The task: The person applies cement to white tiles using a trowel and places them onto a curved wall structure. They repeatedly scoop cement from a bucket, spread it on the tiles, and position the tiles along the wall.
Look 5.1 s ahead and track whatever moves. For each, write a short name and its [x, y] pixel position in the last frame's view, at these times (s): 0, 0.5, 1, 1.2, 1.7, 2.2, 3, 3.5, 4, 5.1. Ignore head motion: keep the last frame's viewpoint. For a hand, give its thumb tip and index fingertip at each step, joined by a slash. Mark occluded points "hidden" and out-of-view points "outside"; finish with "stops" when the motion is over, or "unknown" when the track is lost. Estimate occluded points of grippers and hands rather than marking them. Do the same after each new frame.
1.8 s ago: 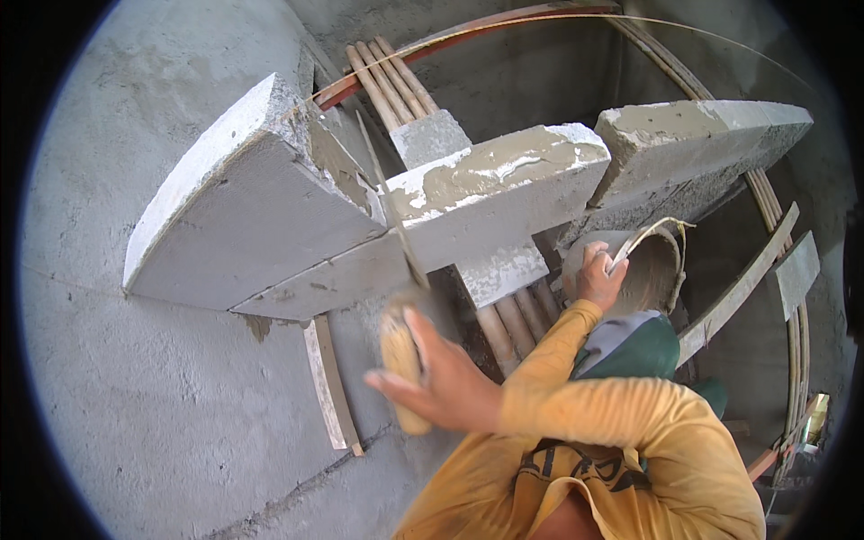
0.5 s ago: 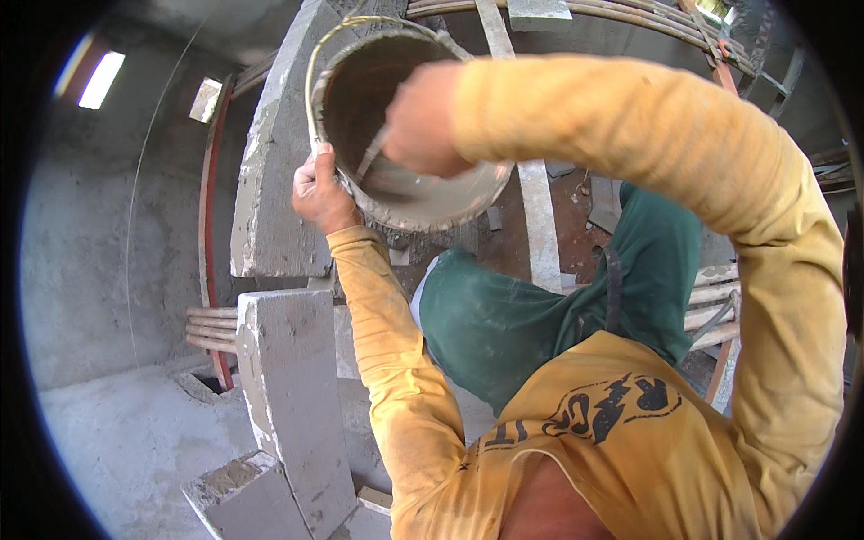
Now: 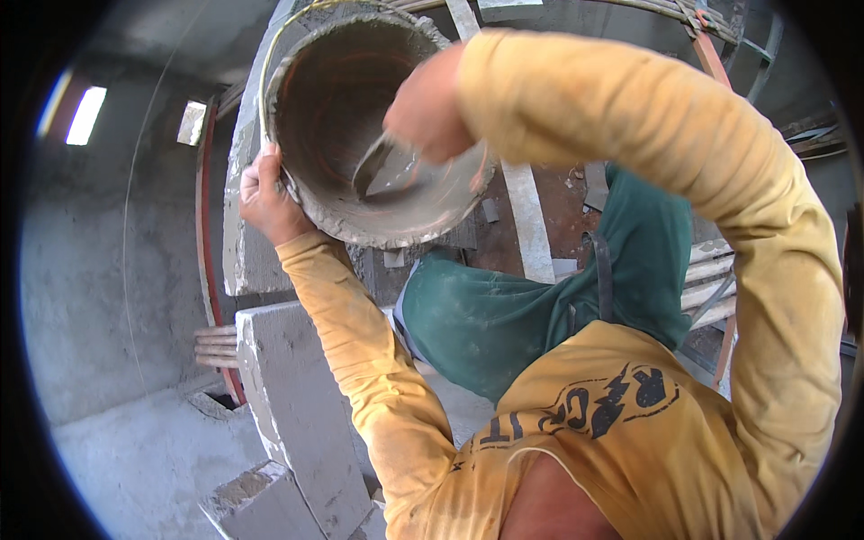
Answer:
wooden-handled trowel: [371, 165] [468, 143] [503, 141] [497, 161] [507, 180] [408, 177] [337, 272] [293, 386] [237, 368] [431, 119]
cement bucket with wire handle: [378, 131] [444, 143] [488, 153] [485, 155] [467, 118] [401, 162] [446, 209] [408, 213] [446, 211] [419, 160]
left hand: [270, 149]/[274, 161] [365, 110]/[365, 112] [455, 115]/[443, 109] [453, 117]/[439, 118] [469, 107]/[449, 97] [355, 190]/[355, 198] [409, 222]/[402, 226] [397, 240]/[402, 236] [412, 214]/[404, 219] [375, 108]/[356, 113]
right hand: [435, 139]/[433, 132] [522, 162]/[522, 150] [526, 178]/[527, 175] [526, 186]/[528, 184] [519, 191]/[515, 173] [473, 181]/[456, 179] [404, 271]/[352, 263] [363, 372]/[307, 366] [276, 346]/[243, 348] [477, 145]/[473, 134]

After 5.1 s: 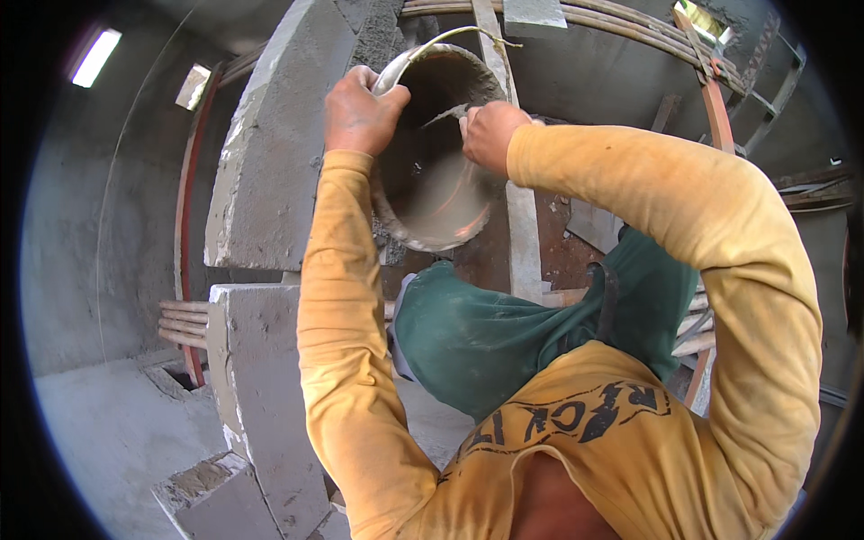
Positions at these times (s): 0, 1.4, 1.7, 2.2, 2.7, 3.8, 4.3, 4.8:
wooden-handled trowel: [450, 115] [213, 424] [227, 421] [318, 298] [629, 112] [787, 338] [793, 317] [796, 317]
cement bucket with wire handle: [435, 151] [432, 212] [437, 223] [426, 187] [485, 95] [805, 274] [787, 265] [792, 266]
left hand: [402, 90]/[379, 92] [357, 203]/[348, 211] [361, 209]/[352, 215] [362, 212]/[354, 215] [472, 49]/[461, 57] [634, 173]/[617, 153] [407, 350]/[410, 361] [366, 390]/[377, 404]
right hand: [491, 148]/[488, 137] [256, 363]/[225, 384] [279, 358]/[241, 385] [403, 242]/[351, 249] [634, 138]/[628, 109] [781, 332]/[776, 330] [790, 312]/[786, 309] [790, 293]/[787, 304]

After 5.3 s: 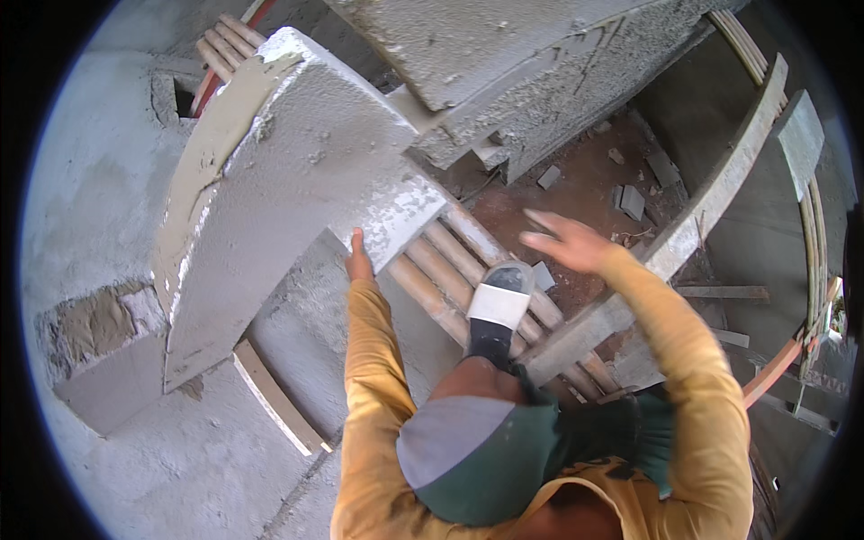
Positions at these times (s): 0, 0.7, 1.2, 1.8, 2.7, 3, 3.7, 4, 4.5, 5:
long white concrete block: [385, 213] [400, 248] [437, 337] outside hidden hidden hidden hidden hidden [97, 156]
left hand: [355, 229]/[363, 241] [383, 311]/[396, 304] [411, 427]/[428, 414] [313, 535]/[307, 478] outside unknown
right hand: [530, 241]/[539, 213] [462, 284]/[482, 260] [525, 424]/[547, 368] outside/[561, 483] [540, 516]/[621, 344] [594, 535]/[631, 404] unknown

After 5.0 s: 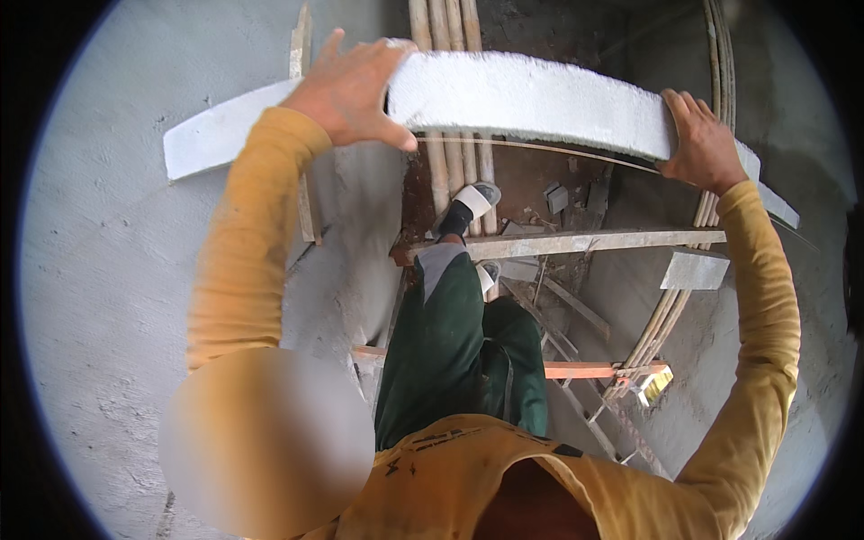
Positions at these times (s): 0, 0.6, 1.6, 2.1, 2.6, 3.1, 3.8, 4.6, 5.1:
long white concrete block: [533, 101] [538, 88] [534, 80] [516, 77] [597, 92] [595, 79] [590, 83] [589, 81] [597, 98]
left hand: [403, 139]/[406, 45] [413, 112]/[447, 32] [423, 126]/[429, 45] [390, 137]/[397, 37] [357, 135]/[342, 35] [367, 138]/[347, 34] [368, 140]/[342, 35] [370, 135]/[349, 36] [359, 114]/[374, 70]
right hand: [675, 155]/[669, 93] [640, 169]/[664, 84] [659, 158]/[662, 85] [639, 158]/[671, 87] [741, 238]/[738, 193] [740, 184]/[735, 145] [742, 189]/[739, 149] [742, 191]/[743, 152] [737, 193]/[723, 152]

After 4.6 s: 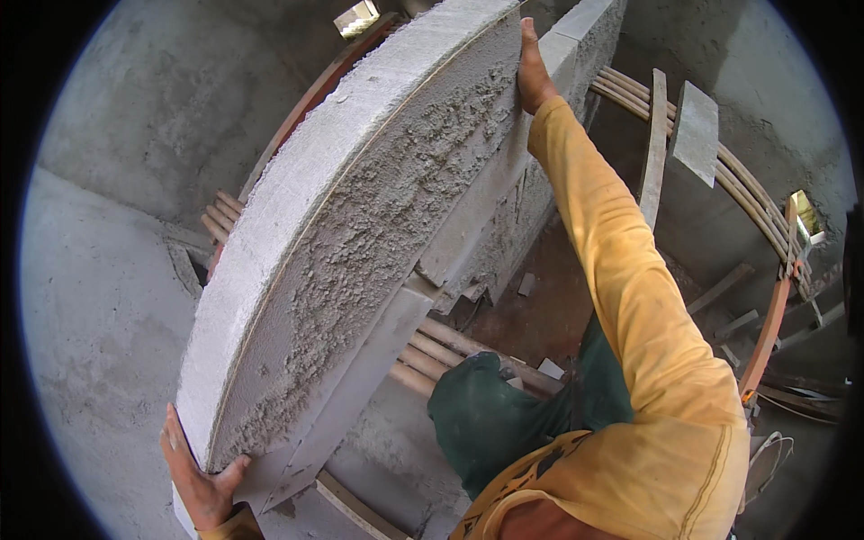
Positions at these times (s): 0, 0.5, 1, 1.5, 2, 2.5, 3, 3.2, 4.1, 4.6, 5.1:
long white concrete block: [367, 216] [351, 221] [331, 228] stops
hatchet with dark handle: hidden hidden hidden hidden hidden [684, 194] [560, 74] [536, 87] [541, 78] [641, 60] [186, 176]
left hand: [250, 465]/[166, 408] [219, 456]/[180, 423] [340, 418]/[305, 378] [592, 276]/[591, 259] [436, 123]/[413, 41] [391, 122]/[338, 50] [402, 127]/[348, 53] [399, 126]/[348, 50] [405, 119]/[349, 48] [182, 475]/[144, 444] [207, 457]/[182, 437]
right hand: [530, 19]/[490, 19] [545, 30]/[501, 49] [644, 192]/[625, 189] [660, 458]/[657, 462] [653, 476]/[645, 488] [690, 242]/[686, 228] [579, 107]/[572, 91] [570, 110]/[561, 88] [576, 117]/[569, 95] [658, 131]/[649, 113] [337, 163]/[258, 108]

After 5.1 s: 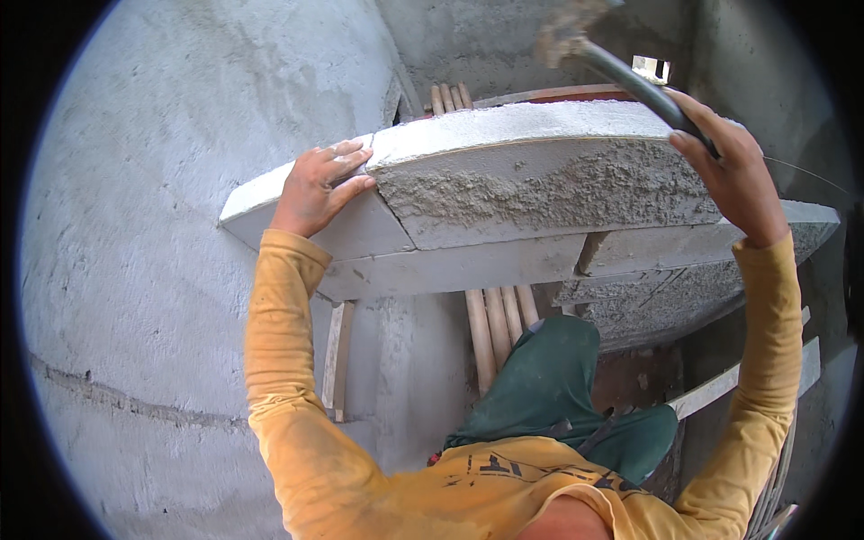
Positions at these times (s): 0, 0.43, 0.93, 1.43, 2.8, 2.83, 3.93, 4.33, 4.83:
hatchet with dark handle: [621, 74] [546, 73] [520, 94] [602, 98] [777, 256] [780, 267] [642, 494] [625, 503] [600, 515]
left hand: [363, 183]/[364, 154] [376, 184]/[369, 153] [408, 196]/[395, 133] [389, 199]/[387, 136] [384, 189]/[384, 133] [384, 189]/[384, 133] [571, 143]/[572, 131] [622, 168]/[616, 148] [653, 343]/[649, 331]
right hand: [679, 142]/[671, 96] [613, 119]/[597, 75] [597, 135]/[578, 97] [645, 166]/[651, 133] [759, 274]/[763, 263] [764, 291]/[765, 284] [628, 498]/[620, 495] [645, 467]/[639, 468] [649, 447]/[644, 450]

